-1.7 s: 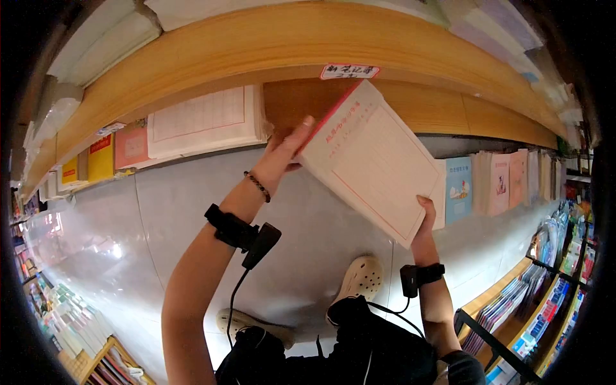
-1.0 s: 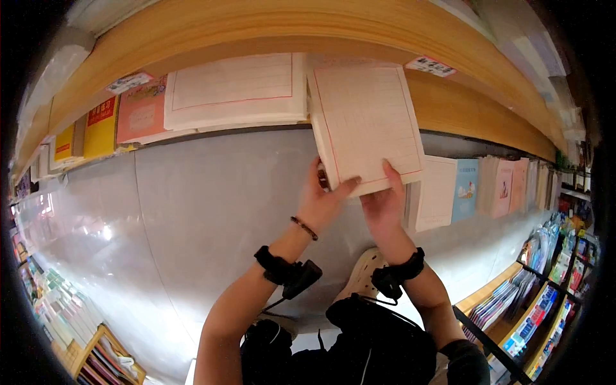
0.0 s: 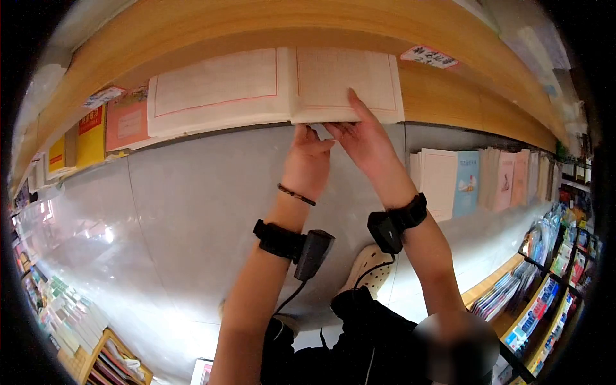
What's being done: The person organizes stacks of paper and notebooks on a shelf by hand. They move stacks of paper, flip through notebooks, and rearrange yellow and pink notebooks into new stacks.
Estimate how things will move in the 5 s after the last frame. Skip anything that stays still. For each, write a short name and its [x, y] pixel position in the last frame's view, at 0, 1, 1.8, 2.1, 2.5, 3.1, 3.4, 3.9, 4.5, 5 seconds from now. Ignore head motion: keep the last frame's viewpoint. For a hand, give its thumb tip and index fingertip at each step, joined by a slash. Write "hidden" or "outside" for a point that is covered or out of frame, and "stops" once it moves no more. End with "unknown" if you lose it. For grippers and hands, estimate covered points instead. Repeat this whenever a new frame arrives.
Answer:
stack of red-lined paper pads with red header: [346, 86] [404, 87] stops
left hand: [326, 137]/[319, 116] [341, 141]/[355, 98] [340, 160]/[343, 109] [327, 159]/[332, 112] [336, 159]/[342, 108] [343, 159]/[349, 106] [336, 153]/[339, 106] [399, 152]/[403, 116] [415, 212]/[402, 205] [407, 210]/[400, 205]
right hand: [356, 92]/[342, 92] [428, 104]/[429, 113] [421, 109]/[423, 119] [418, 111]/[415, 112] [448, 164]/[437, 166] [457, 224]/[457, 213] [453, 200]/[452, 194] [445, 202]/[451, 190] [442, 194]/[441, 195] [450, 202]/[437, 201]

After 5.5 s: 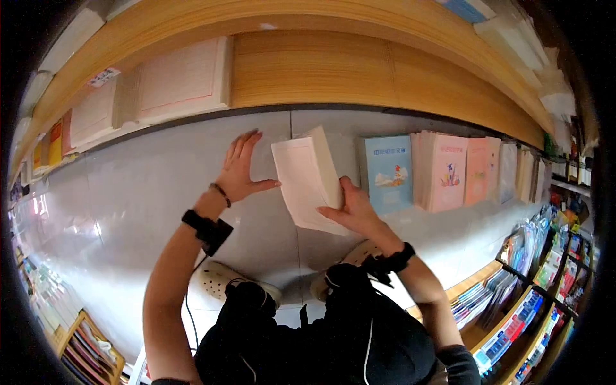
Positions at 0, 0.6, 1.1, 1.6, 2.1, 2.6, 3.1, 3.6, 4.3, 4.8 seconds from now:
stack of cream writing paper with thin border: [310, 183] [298, 192] [304, 186] [305, 177] [307, 174] [305, 176] [315, 176] [315, 177] [306, 178] [305, 182]
left hand: [276, 184]/[258, 135] [272, 200]/[266, 178] [266, 186]/[263, 170] [281, 192]/[257, 154] [252, 156]/[263, 157] [251, 158]/[264, 158] [285, 193]/[294, 156] [285, 191]/[292, 161] [271, 195]/[264, 159] [275, 198]/[267, 166]
right hand: [322, 208]/[338, 188] [334, 208]/[326, 184] [354, 177]/[348, 160] [351, 165]/[348, 162] [349, 166]/[347, 162] [354, 165]/[349, 163] [353, 167]/[349, 162] [341, 192]/[346, 161] [341, 189]/[342, 169] [334, 190]/[343, 166]

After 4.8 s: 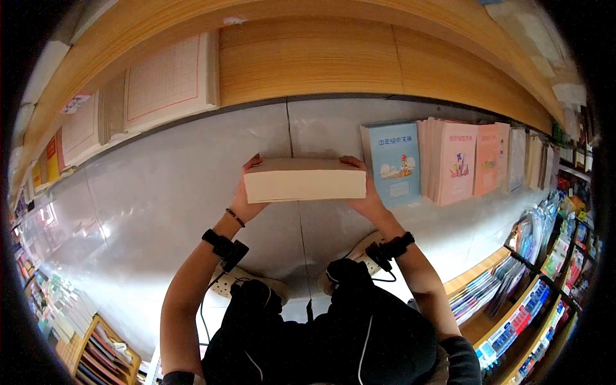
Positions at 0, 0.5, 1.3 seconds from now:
left hand: [275, 196]/[264, 164] [273, 191]/[265, 161] [267, 217]/[265, 184]
right hand: [336, 186]/[345, 160] [338, 189]/[344, 163] [345, 211]/[342, 177]

